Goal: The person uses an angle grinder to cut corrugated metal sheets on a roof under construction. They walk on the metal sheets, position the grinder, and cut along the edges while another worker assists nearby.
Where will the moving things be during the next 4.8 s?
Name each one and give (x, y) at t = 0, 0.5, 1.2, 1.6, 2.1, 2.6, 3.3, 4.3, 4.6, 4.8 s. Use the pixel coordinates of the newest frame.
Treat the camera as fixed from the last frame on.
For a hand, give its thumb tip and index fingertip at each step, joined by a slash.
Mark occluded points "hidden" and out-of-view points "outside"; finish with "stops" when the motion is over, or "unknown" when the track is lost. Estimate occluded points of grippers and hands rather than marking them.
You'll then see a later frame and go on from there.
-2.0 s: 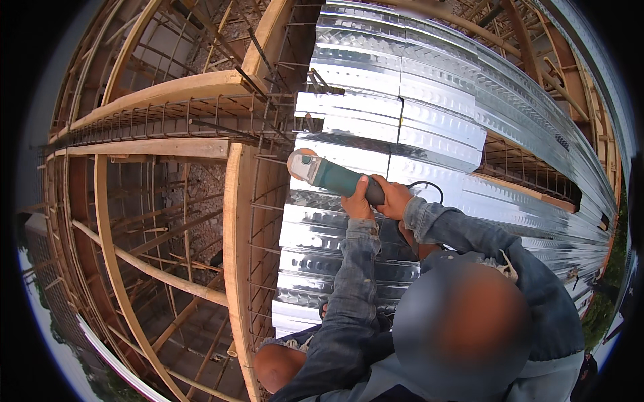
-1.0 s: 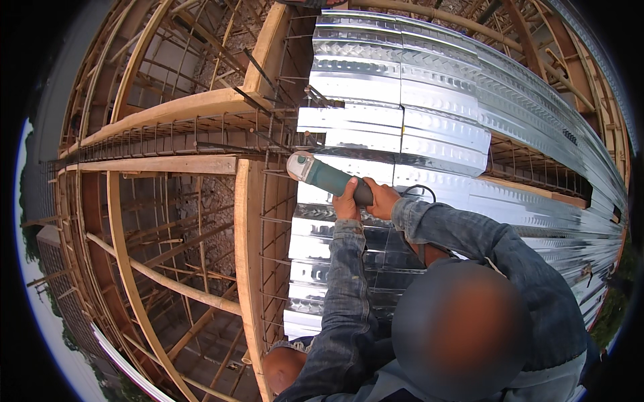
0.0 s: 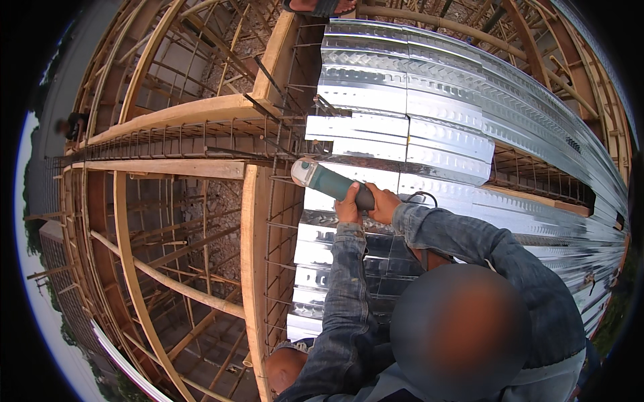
green angle grinder: (332, 184) (338, 184) (344, 184) (349, 185) (351, 184) (354, 185) (354, 185) (355, 184) (364, 197) (385, 192)
left hand: (355, 185)/(351, 183) (362, 186)/(358, 184) (366, 185)/(363, 183) (372, 186)/(367, 184) (373, 186)/(369, 184) (377, 186)/(372, 184) (378, 186)/(372, 183) (377, 185)/(374, 184) (390, 195)/(383, 192) (414, 194)/(396, 197)
right hand: (369, 214)/(367, 184) (375, 216)/(375, 185) (379, 214)/(378, 185) (384, 215)/(382, 185) (386, 216)/(385, 185) (389, 217)/(387, 186) (389, 216)/(387, 186) (390, 215)/(388, 186) (404, 224)/(397, 191) (418, 231)/(422, 195)

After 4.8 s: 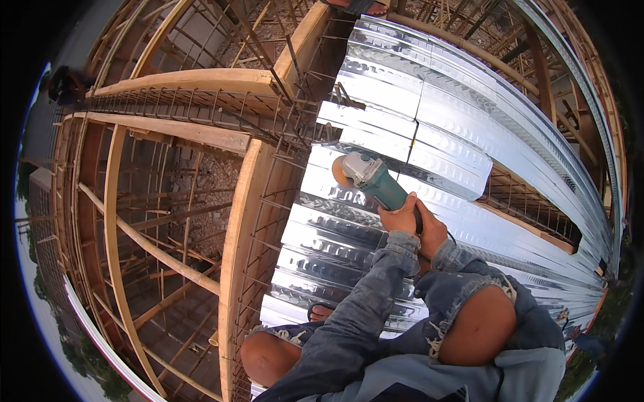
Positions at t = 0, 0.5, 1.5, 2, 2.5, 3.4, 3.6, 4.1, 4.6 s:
green angle grinder: (383, 188) (422, 124) (358, 187) (359, 184) (357, 182) (357, 184) (358, 194) (268, 220) (245, 218)
left hand: (412, 194)/(393, 196) (540, 241)/(536, 199) (444, 316)/(442, 296) (441, 310)/(438, 290) (439, 305)/(434, 288) (438, 307)/(435, 290) (438, 308)/(437, 292) (427, 304)/(425, 282) (206, 283)/(204, 271)
right hand: (409, 231)/(419, 197) (429, 172)/(437, 163) (345, 226)/(357, 212) (348, 220)/(359, 207) (347, 221)/(361, 205) (345, 217)/(361, 205) (343, 225)/(355, 218) (289, 267)/(294, 244) (267, 269)/(268, 239)

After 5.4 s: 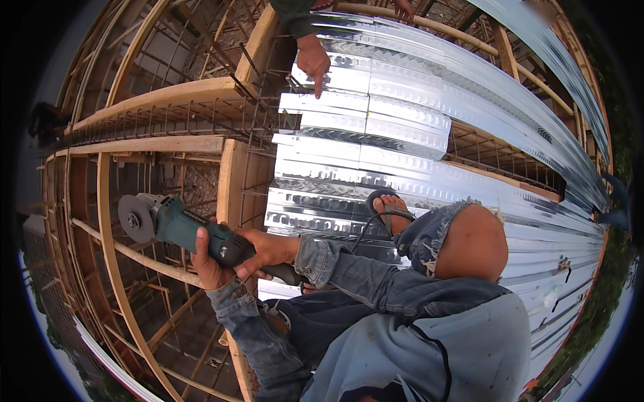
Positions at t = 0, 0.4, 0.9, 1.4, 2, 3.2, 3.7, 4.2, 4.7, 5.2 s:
green angle grinder: (189, 230) (190, 228) (190, 228) (166, 227) (364, 70) (340, 91) (347, 89) (348, 89) (352, 87) (339, 97)
left hand: (201, 229)/(207, 221) (202, 228)/(212, 223) (205, 226)/(211, 222) (177, 220)/(186, 201) (265, 253)/(240, 224) (278, 273)/(253, 252) (277, 272)/(256, 249) (281, 277)/(259, 255) (281, 278)/(265, 257) (287, 263)/(272, 243)
right hand: (242, 274)/(230, 253) (242, 273)/(231, 257) (241, 274)/(232, 257) (236, 251)/(222, 230) (410, 113)/(396, 76) (384, 108)/(373, 86) (389, 104)/(378, 84) (389, 103)/(379, 84) (387, 113)/(379, 85) (377, 120)/(370, 92)

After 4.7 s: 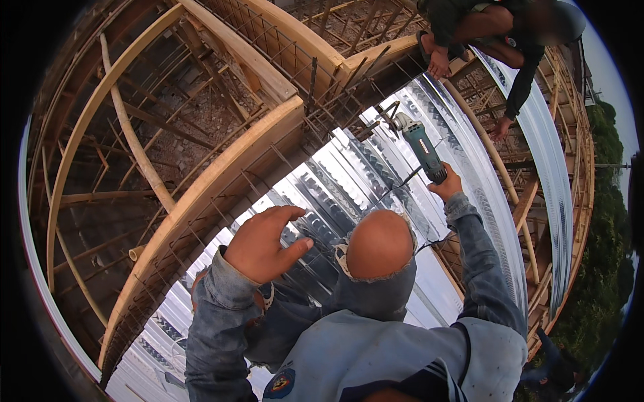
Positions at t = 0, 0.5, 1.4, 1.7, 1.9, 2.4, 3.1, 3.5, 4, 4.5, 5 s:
green angle grinder: (422, 148) (406, 146) (409, 148) (407, 147) (407, 147) (405, 145) (403, 144) (411, 157) (408, 155) stops
left hand: (307, 244)/(298, 215) (315, 234)/(308, 209) (329, 244)/(323, 220) (333, 248)/(330, 224) (337, 256)/(336, 235) (334, 277)/(336, 259) (332, 282)/(334, 262) (331, 281)/(333, 262) (332, 267)/(332, 255) (327, 264)/(326, 251) (329, 265)/(325, 254)
right hand: (429, 185)/(439, 163) (418, 184)/(429, 162) (422, 185)/(431, 165) (420, 182)/(429, 163) (420, 181)/(429, 164) (418, 178)/(426, 166) (416, 179)/(424, 167) (403, 194)/(420, 178) (389, 175)/(394, 177) (385, 173)/(392, 176) (385, 171)/(389, 177)

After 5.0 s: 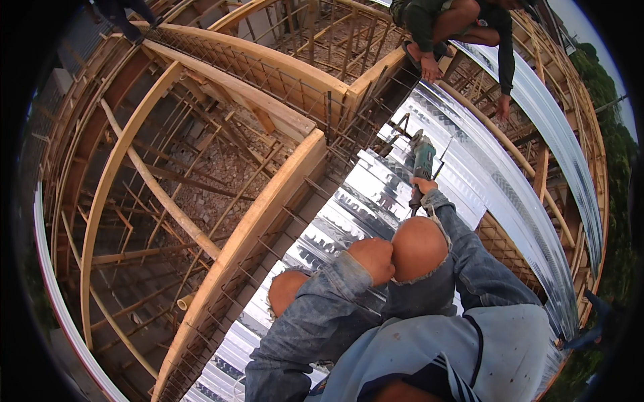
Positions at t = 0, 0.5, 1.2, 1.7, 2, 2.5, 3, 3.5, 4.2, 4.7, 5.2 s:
green angle grinder: (424, 161) (415, 161) (410, 157) (408, 155) (407, 156) (405, 155) (405, 154) (413, 164) (466, 185) (552, 277) (580, 299)
left hand: (388, 267)/(381, 259) (390, 269)/(385, 262) (377, 269)/(371, 265) (371, 267)/(365, 264) (370, 270)/(363, 264) (368, 273)/(360, 268) (368, 272)/(359, 267) (378, 278)/(375, 272) (414, 305)/(409, 300) (382, 371)/(375, 364) outside
right hand: (411, 178)/(416, 183) (403, 186)/(408, 186) (395, 182)/(404, 181) (392, 179)/(404, 180) (391, 179)/(404, 179) (391, 176)/(401, 178) (389, 176)/(398, 181) (397, 181)/(403, 190) (473, 215)/(472, 218) (562, 310)/(552, 316) (582, 333)/(562, 347)

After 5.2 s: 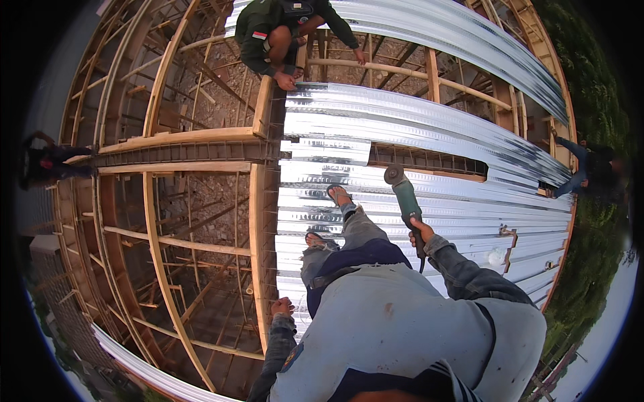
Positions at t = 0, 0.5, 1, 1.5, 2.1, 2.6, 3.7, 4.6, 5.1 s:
green angle grinder: (406, 199) (433, 224) (442, 258) (434, 247) (428, 251) (412, 287) (409, 333) (406, 334) (402, 331)
left hand: (286, 298)/(287, 298) (264, 286)/(264, 284) (275, 312)/(276, 311) (312, 357)/(314, 356) (339, 364)/(340, 363) (308, 361)/(308, 360) (287, 342)/(286, 340) (285, 332)/(285, 331) (285, 329)/(285, 327)
right hand: (412, 219)/(410, 227) (431, 240)/(427, 246) (439, 272)/(433, 279) (441, 262)/(437, 269) (434, 267)/(435, 271) (411, 298)/(413, 302) (406, 337)/(406, 341) (402, 344)/(408, 344) (396, 344)/(402, 344)

